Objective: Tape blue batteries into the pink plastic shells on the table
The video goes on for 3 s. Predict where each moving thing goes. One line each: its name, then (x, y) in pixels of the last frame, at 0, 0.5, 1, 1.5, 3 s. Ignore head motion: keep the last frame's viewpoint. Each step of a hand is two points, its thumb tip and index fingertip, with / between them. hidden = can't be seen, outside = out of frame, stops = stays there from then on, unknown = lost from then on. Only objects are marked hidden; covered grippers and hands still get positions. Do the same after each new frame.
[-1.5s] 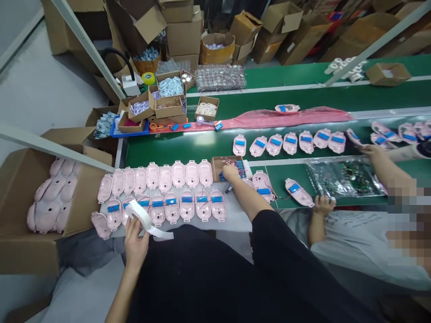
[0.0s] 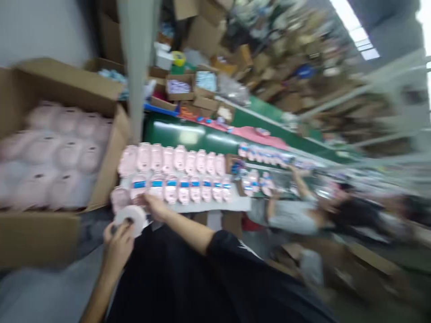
white double-sided tape roll: (130, 221) (91, 231) (29, 233) (154, 196) (203, 185)
blue battery: (161, 212) (120, 235) (125, 227) (198, 207) (217, 189)
left hand: (133, 232)/(140, 224) (105, 243)/(102, 240) (109, 235)/(87, 241) (190, 210)/(196, 205) (238, 195)/(231, 196)

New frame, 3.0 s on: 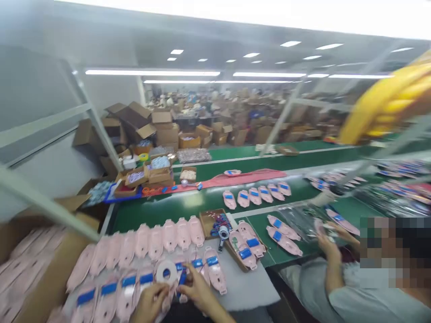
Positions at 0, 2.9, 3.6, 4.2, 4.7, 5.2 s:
white double-sided tape roll: (166, 274) (165, 266) (168, 262) (160, 265) (152, 268) (137, 281)
blue battery: (182, 276) (67, 300) stops
blue battery: hidden hidden hidden hidden (204, 213) (163, 271)
left hand: (169, 283)/(172, 285) (62, 315)/(57, 297) (168, 273)/(171, 263) unknown
right hand: (177, 290)/(178, 266) outside (183, 284)/(185, 273) (210, 223)/(210, 221) (208, 214)/(206, 215) (165, 251)/(166, 260)

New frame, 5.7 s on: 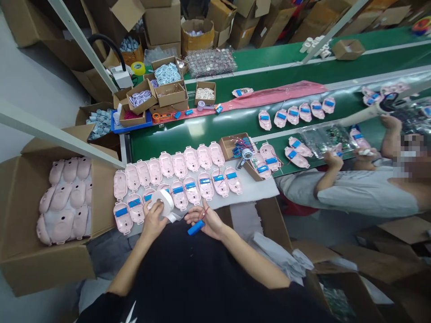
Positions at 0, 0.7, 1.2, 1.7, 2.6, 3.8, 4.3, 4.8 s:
white double-sided tape roll: (162, 202) (167, 205) (169, 206) (170, 200) (174, 189) (182, 176) (183, 178) (196, 181)
blue battery: (196, 228) (195, 217) (189, 195) (185, 188) (216, 148) (220, 146) stops
blue battery: hidden hidden hidden hidden hidden hidden (235, 147) (226, 163)
left hand: (164, 213)/(166, 204) (167, 217)/(170, 208) (165, 218)/(175, 207) (170, 212)/(177, 202) (182, 197)/(180, 189) (188, 184)/(185, 176) (190, 186)/(189, 179) (194, 190)/(201, 181)
right hand: (199, 196)/(189, 211) (194, 205)/(189, 212) (186, 202)/(185, 187) (184, 187)/(184, 185) (218, 149)/(215, 150) unknown

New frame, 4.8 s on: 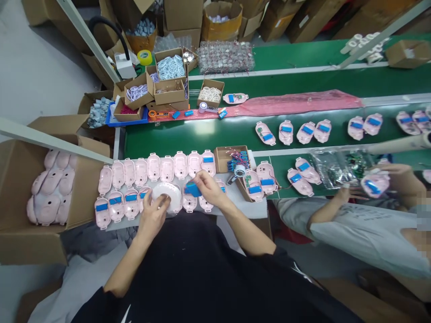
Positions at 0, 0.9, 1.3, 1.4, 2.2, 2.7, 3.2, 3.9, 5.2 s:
white double-sided tape roll: (167, 197) (165, 199) (150, 208) (148, 210) (161, 178) (160, 185) (162, 187) (165, 187) (136, 210)
blue battery: (193, 189) (202, 153) (193, 161) stops
blue battery: hidden hidden hidden hidden hidden hidden (216, 165) (183, 184) (179, 162)
left hand: (161, 208)/(171, 199) (165, 210)/(171, 200) (153, 219)/(154, 209) (152, 220)/(153, 209) (159, 191)/(163, 181) (162, 196)/(161, 186) (159, 200)/(166, 189) (160, 199)/(171, 187) (142, 217)/(141, 208)
right hand: (195, 178)/(197, 182) (196, 154)/(200, 151) (194, 164)/(191, 161) (194, 164)/(191, 162) (170, 205)/(171, 203) (234, 159)/(235, 158) (226, 159)/(219, 160) (183, 185)/(180, 177) (180, 165)/(179, 163)

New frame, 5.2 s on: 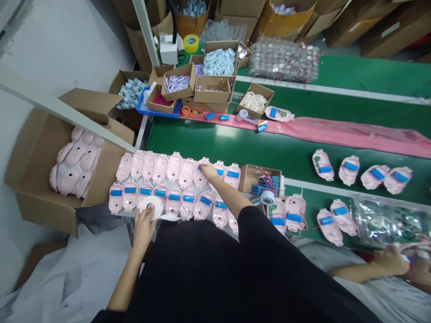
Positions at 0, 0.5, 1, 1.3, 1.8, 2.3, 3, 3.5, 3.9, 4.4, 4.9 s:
white double-sided tape roll: (151, 208) (165, 187) (172, 196) (173, 196) (175, 197) (189, 209) (185, 211) (183, 203) (162, 206) (139, 213) (141, 205)
blue battery: hidden hidden hidden hidden (255, 184) (215, 227) (203, 214) (207, 202) (200, 172) (187, 169) (184, 168)
blue battery: hidden hidden hidden hidden hidden (211, 212) (205, 200) stops
left hand: (156, 217)/(156, 208) (161, 200)/(166, 190) (176, 208)/(175, 198) (178, 208)/(176, 198) (177, 210)/(179, 201) (180, 217)/(194, 211) (177, 222)/(189, 212) (185, 216)/(189, 204) (165, 218)/(168, 207) (146, 223)/(146, 213) (147, 216)/(144, 206)
right hand: (203, 170)/(201, 167) (174, 211)/(174, 203) (260, 184)/(261, 180) (266, 186)/(266, 184) (268, 189)/(258, 186) (229, 219)/(222, 220) (206, 214)/(197, 214) (200, 212)/(200, 199) (197, 175)/(200, 169) (189, 172)/(189, 169) (183, 174)/(182, 167)

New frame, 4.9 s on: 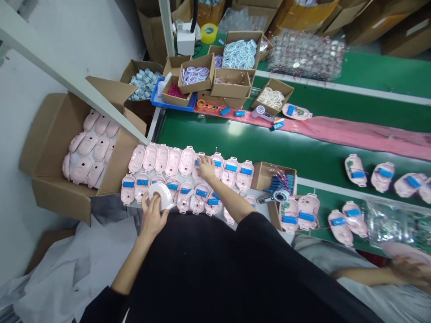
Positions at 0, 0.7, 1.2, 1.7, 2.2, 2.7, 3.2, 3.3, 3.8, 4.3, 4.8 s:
white double-sided tape roll: (160, 196) (153, 193) (175, 193) (186, 201) (184, 197) (158, 191) (140, 200) (138, 202) (141, 199) (142, 201) (144, 201)
blue battery: (215, 196) (212, 200) (213, 196) (211, 192) (198, 191) (187, 158) (173, 158) (174, 158) (192, 156) (192, 154) (188, 157)
left hand: (166, 207)/(163, 197) (161, 201)/(159, 193) (177, 206)/(178, 199) (183, 211)/(189, 204) (180, 208)/(189, 200) (165, 203)/(164, 195) (148, 209)/(144, 203) (145, 210)/(142, 204) (149, 207)/(147, 201) stops
right hand: (198, 169)/(196, 162) (210, 202)/(207, 196) (216, 205)/(213, 200) (212, 201)/(208, 189) (198, 204)/(197, 188) (196, 158)/(193, 155) (176, 159)/(171, 155) (175, 158)/(171, 157) (185, 155)/(186, 154) (191, 157)/(190, 150) (189, 159)/(189, 155)

